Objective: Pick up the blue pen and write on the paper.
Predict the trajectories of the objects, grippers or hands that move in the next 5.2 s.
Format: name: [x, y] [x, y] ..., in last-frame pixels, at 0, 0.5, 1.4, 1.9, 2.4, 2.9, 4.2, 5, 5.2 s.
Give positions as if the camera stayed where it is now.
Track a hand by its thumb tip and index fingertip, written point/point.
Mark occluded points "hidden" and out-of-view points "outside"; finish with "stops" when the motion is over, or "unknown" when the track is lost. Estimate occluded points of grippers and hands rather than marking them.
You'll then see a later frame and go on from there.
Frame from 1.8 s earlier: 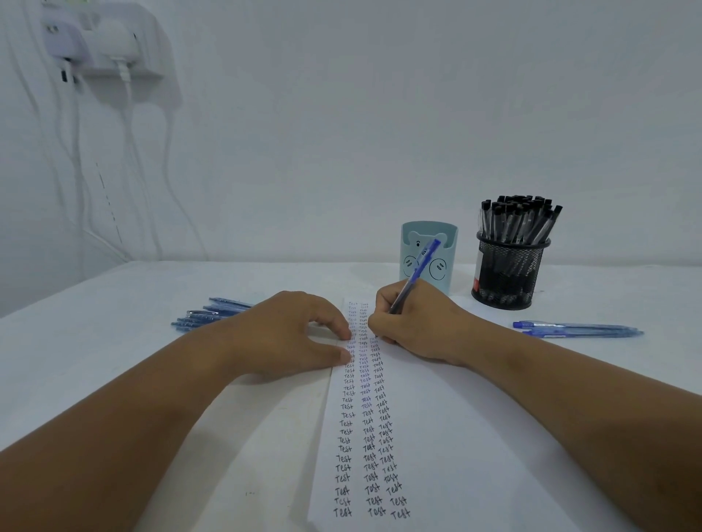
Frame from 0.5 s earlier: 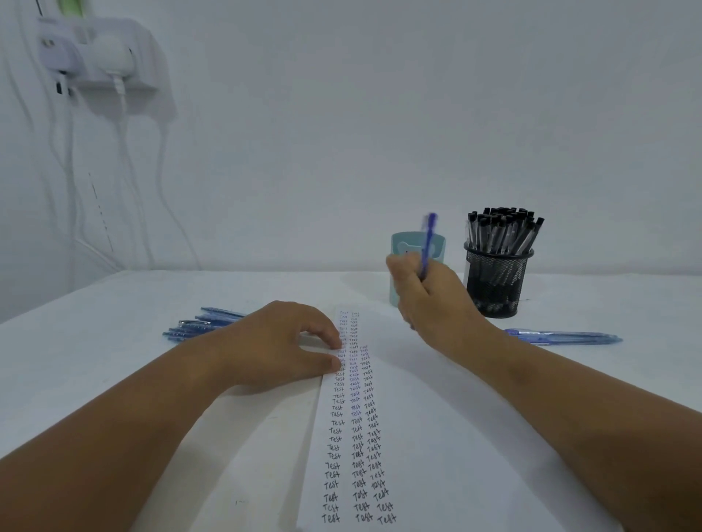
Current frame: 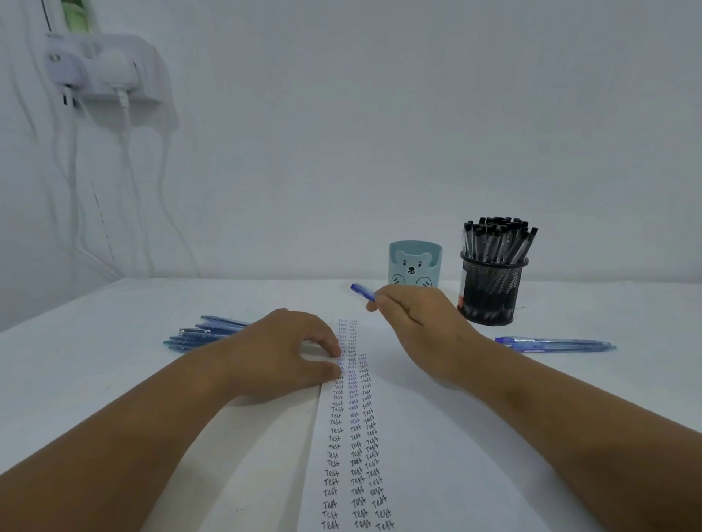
blue retractable pen: [371, 296] [466, 313] [533, 341] [573, 356] stops
blue retractable pen: hidden hidden hidden [250, 356] [252, 358] [264, 340] [323, 302] [387, 298] [387, 298]
left hand: [339, 366]/[339, 355] [376, 360]/[375, 353] [368, 360]/[371, 356] [259, 344]/[277, 336] [275, 349]/[282, 350] [292, 352]/[281, 362] [283, 267]/[300, 271] [344, 369]/[348, 347] [344, 368]/[349, 346]
right hand: [383, 295]/[372, 313] [473, 308]/[458, 312] [489, 332]/[456, 332] [355, 342]/[357, 345] [355, 345]/[353, 347] [358, 346]/[353, 347] [347, 319]/[356, 329] [360, 332]/[365, 340] [361, 330]/[365, 341]

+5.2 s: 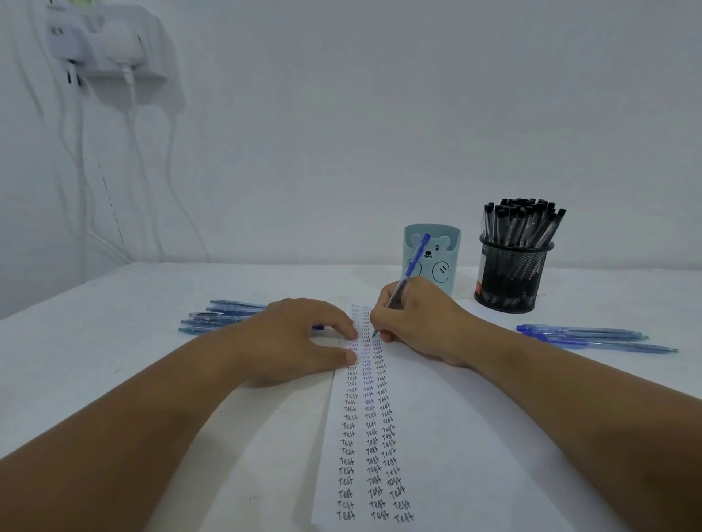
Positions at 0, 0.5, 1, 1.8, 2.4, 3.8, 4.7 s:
blue retractable pen: [403, 283] [401, 284] [401, 283] [403, 281] [428, 264] [406, 288] [644, 358]
left hand: [358, 355]/[362, 332] [356, 356]/[360, 336] [354, 355]/[359, 337] [354, 356]/[358, 338] [353, 356]/[357, 337] [353, 355]/[358, 338] [384, 357]/[389, 350]
right hand: [374, 317]/[379, 327] [374, 318]/[381, 328] [375, 318]/[383, 329] [376, 315]/[384, 327] [394, 268]/[394, 301] [397, 285]/[382, 286] [599, 355]/[580, 346]

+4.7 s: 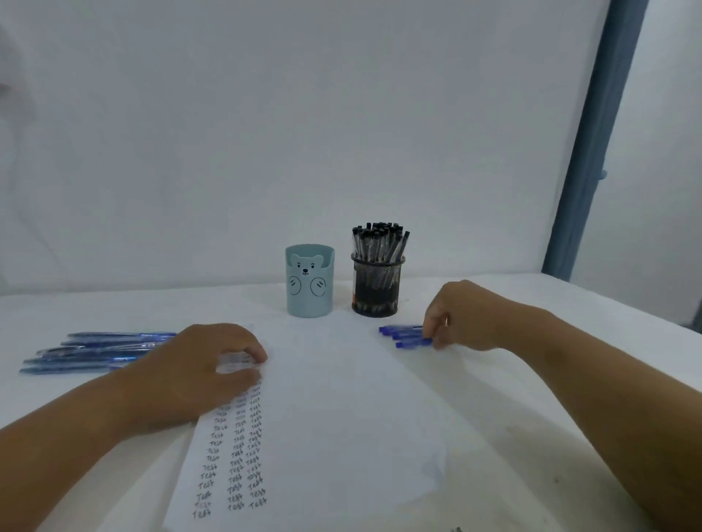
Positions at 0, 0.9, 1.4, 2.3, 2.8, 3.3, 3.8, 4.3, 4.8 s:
blue retractable pen: [441, 341] [426, 340] [417, 339] stops
blue retractable pen: hidden hidden [123, 363] [120, 299] [274, 283] [280, 298] stops
left hand: [261, 368]/[266, 362] [197, 341]/[218, 333] [145, 371]/[150, 367] [82, 260]/[81, 272] [206, 267]/[212, 279] [241, 370]/[246, 351] stops
right hand: [436, 344]/[424, 339] [296, 334]/[284, 344] [245, 348]/[254, 350] [244, 334]/[249, 338] [263, 308]/[267, 316] [258, 332]/[263, 340] stops

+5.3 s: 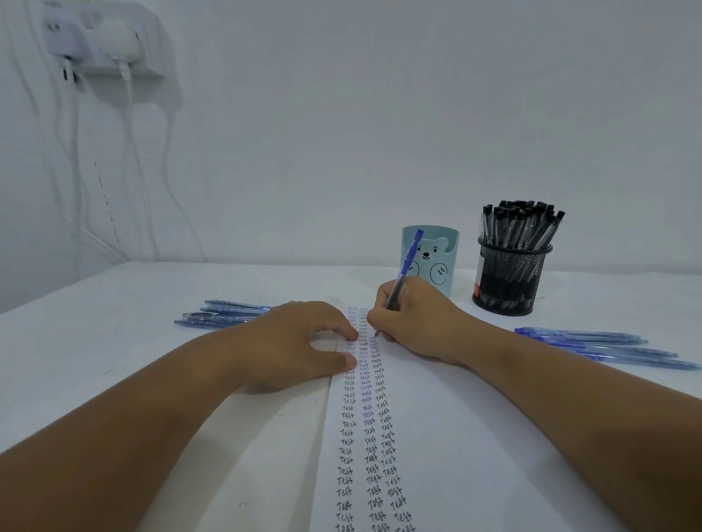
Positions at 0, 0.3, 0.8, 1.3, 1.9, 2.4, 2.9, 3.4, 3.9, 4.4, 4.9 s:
blue retractable pen: [399, 282] [397, 281] [418, 264] [380, 273] [430, 282] [634, 374] [635, 369] [636, 364] stops
blue retractable pen: hidden hidden hidden hidden hidden hidden hidden [256, 323] [248, 239] [267, 274] [367, 258]
left hand: [355, 358]/[360, 338] [355, 357]/[362, 338] [355, 358]/[359, 337] [355, 357]/[359, 335] [345, 345]/[361, 338] [385, 353]/[390, 350] [306, 326]/[329, 332] [273, 334]/[276, 325] [242, 234]/[263, 224] [225, 228]/[239, 264] [293, 233]/[335, 256]
right hand: [373, 317]/[383, 326] [371, 315]/[383, 322] [396, 265]/[404, 298] [378, 276]/[374, 288] [420, 276]/[409, 278] [614, 368]/[593, 366] [483, 322]/[467, 336] [357, 327]/[358, 335] [359, 329]/[355, 333] [361, 303]/[359, 316] [368, 294]/[375, 306]

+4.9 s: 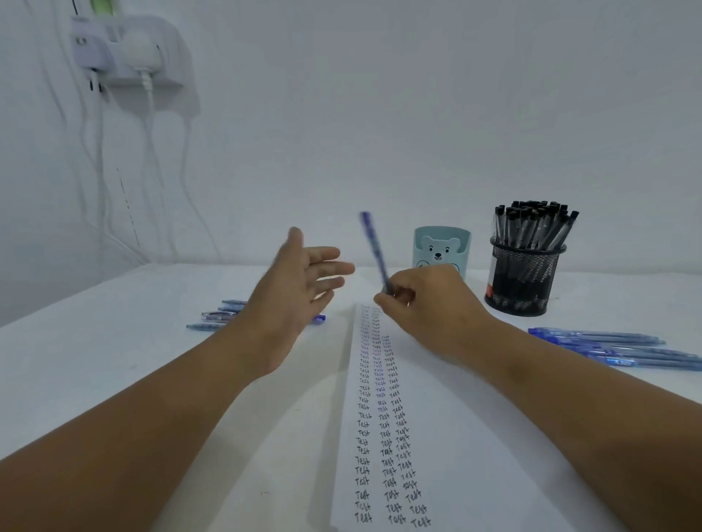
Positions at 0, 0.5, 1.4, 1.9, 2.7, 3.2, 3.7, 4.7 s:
blue retractable pen: [380, 259] [418, 280] [412, 284] [412, 284] [413, 284] [425, 277] [403, 265] [587, 349]
left hand: [308, 234]/[349, 256] [365, 351]/[366, 333] [363, 350]/[365, 330] [362, 350]/[365, 331] [361, 352]/[364, 328] [361, 351]/[362, 329] [362, 352]/[363, 329] [409, 349]/[407, 357]
right hand: [380, 294]/[387, 306] [382, 313]/[387, 319] [381, 315]/[391, 326] [382, 316]/[397, 325] [383, 315]/[398, 323] [385, 301]/[395, 313] [388, 265]/[393, 278] [545, 354]/[534, 345]

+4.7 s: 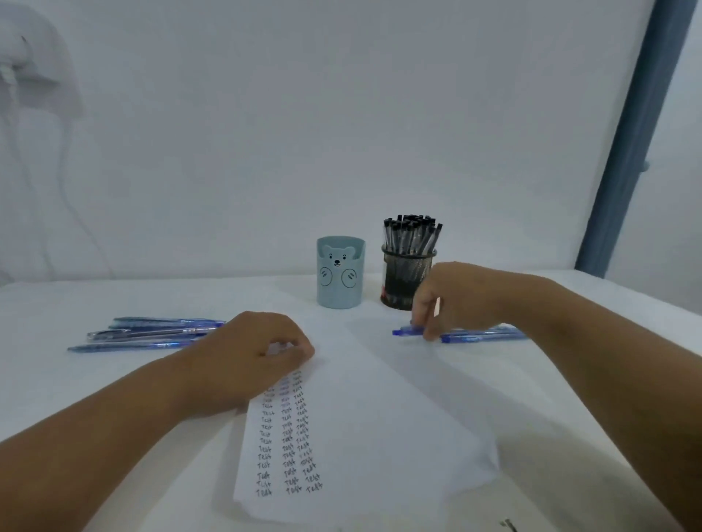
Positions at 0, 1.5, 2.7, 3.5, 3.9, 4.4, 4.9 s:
clear pen: [151, 335] [172, 326] [294, 265] [352, 263] [322, 286] stops
clear and blue pen cap: hidden hidden [265, 302] [237, 307] [256, 339] stops
left hand: [312, 345]/[312, 354] [203, 343]/[209, 324] [262, 309]/[266, 313] [242, 305]/[239, 326] [271, 341]/[273, 341] [272, 348]/[273, 342] [271, 348]/[273, 343]
right hand: [423, 338]/[414, 332] [286, 355]/[294, 343] [279, 289]/[274, 296] [326, 273]/[327, 278] [298, 319]/[299, 321] stops

